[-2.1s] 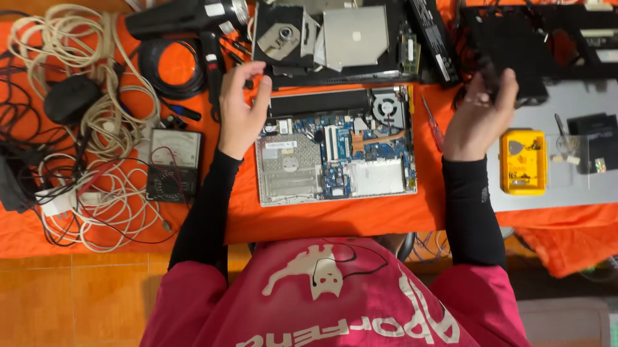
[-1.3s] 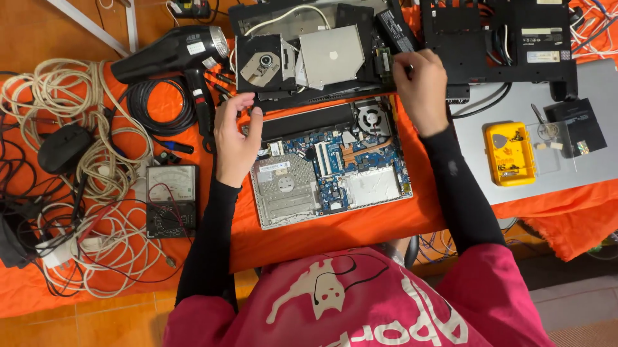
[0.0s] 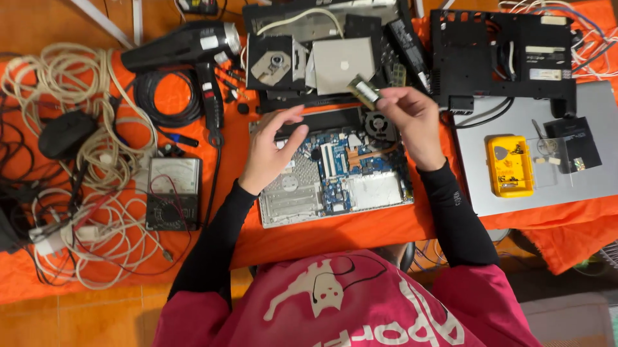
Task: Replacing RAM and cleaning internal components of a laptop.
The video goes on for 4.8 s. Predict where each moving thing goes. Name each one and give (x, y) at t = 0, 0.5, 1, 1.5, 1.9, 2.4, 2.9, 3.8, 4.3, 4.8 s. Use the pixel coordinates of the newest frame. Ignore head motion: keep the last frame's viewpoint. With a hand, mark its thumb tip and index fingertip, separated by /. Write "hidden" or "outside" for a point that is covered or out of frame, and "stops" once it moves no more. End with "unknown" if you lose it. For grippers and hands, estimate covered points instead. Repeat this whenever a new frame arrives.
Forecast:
green RAM stick with white label: (366, 93) (324, 137) (324, 141) (322, 151) (324, 154) (326, 152) stops
left hand: (303, 130)/(301, 108) (314, 148)/(313, 119) (318, 153)/(312, 126) (318, 161)/(317, 136) (322, 164)/(323, 139) (324, 167)/(322, 143) (327, 163)/(323, 142) (327, 166)/(329, 145) stops
right hand: (384, 102)/(383, 93) (346, 144)/(339, 135) (345, 149)/(336, 138) (338, 164)/(332, 150) (335, 159)/(338, 147) (338, 160)/(343, 156) (335, 153)/(344, 149) (338, 152)/(335, 147) stops

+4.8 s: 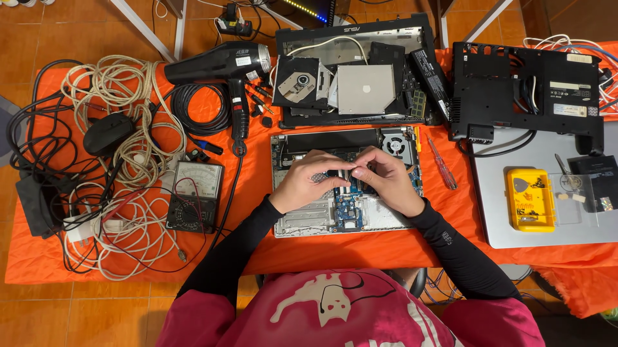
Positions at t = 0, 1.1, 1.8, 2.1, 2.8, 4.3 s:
left hand: (344, 186)/(349, 166) (338, 173)/(339, 161) (339, 176)/(341, 164) (339, 176)/(341, 165) (338, 176)/(341, 165) (332, 172)/(337, 152)
right hand: (356, 173)/(356, 168) (354, 169)/(361, 158) (355, 171)/(356, 162) (355, 171)/(357, 161) (356, 172)/(355, 161) (341, 201)/(349, 158)

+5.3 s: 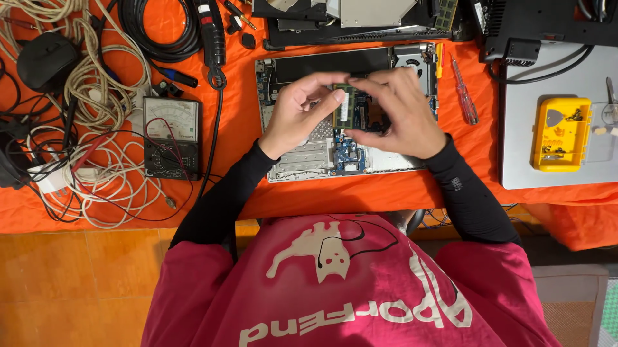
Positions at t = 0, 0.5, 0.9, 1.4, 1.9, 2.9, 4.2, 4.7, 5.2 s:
green RAM stick with white label: (344, 106) (361, 109) (359, 115) (358, 117) stops
left hand: (341, 99)/(347, 78) (345, 141)/(343, 97) (346, 144)/(342, 99) (347, 144)/(342, 100) (348, 145)/(342, 101) stops
right hand: (350, 135)/(357, 81) (369, 135)/(367, 92) (367, 142)/(364, 97) (366, 145)/(363, 100) (365, 145)/(361, 101) (364, 133)/(366, 99) (366, 145)/(366, 104) stops

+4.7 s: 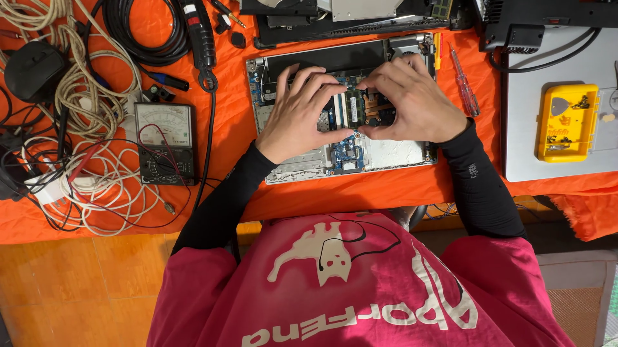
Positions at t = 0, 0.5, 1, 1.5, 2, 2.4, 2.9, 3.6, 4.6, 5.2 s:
green RAM stick with white label: (442, 8) (442, 8) (442, 8) (442, 8) (442, 8) (442, 8) outside (318, 104) (315, 118) (326, 124)
left hand: (349, 134)/(340, 90) (350, 135)/(339, 90) (351, 134)/(340, 87) (354, 130)/(343, 82) (354, 130)/(347, 87) (359, 126)/(346, 77) (349, 111)/(339, 78) (335, 99)/(330, 97) (338, 102)/(334, 103) (339, 104)/(337, 100)
right hand: (363, 133)/(363, 88) (363, 136)/(362, 88) (360, 115)/(362, 86) (360, 114)/(363, 86) (427, 31)/(428, 23) (444, 21)/(466, 15) (478, 10)/(475, 27) (356, 108)/(359, 86) (352, 131)/(355, 72) (350, 131)/(357, 74)

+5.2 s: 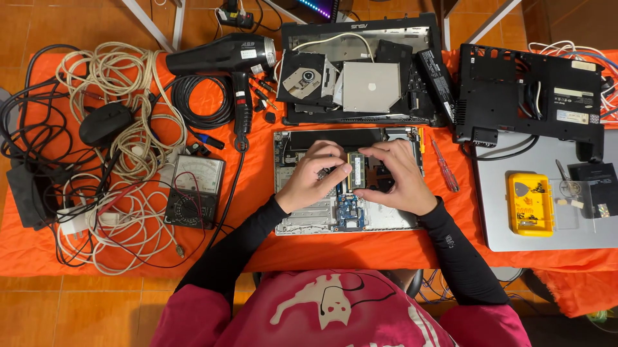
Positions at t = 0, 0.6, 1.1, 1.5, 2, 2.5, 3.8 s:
green RAM stick with white label: (356, 171) (360, 163) (348, 177) stops
left hand: (349, 171)/(346, 169) (342, 167)/(340, 154) (340, 204)/(337, 164) (341, 204)/(335, 167) stops
right hand: (357, 194)/(363, 151) (361, 189)/(368, 148) (356, 200)/(354, 163) (355, 202)/(351, 166) (353, 204)/(349, 169) (355, 201)/(355, 165) (353, 189)/(360, 177)

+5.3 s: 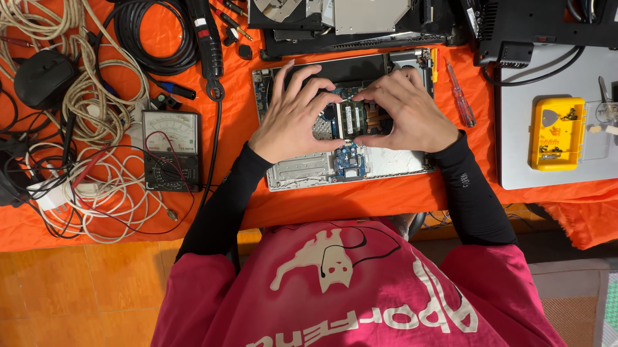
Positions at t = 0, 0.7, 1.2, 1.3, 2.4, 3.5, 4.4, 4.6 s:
right hand: (358, 144)/(359, 99) (358, 144)/(359, 102) (358, 124)/(363, 93) (358, 125)/(363, 94) (355, 119)/(360, 85) (353, 116)/(358, 85) (353, 122)/(358, 91) (354, 121)/(359, 89)

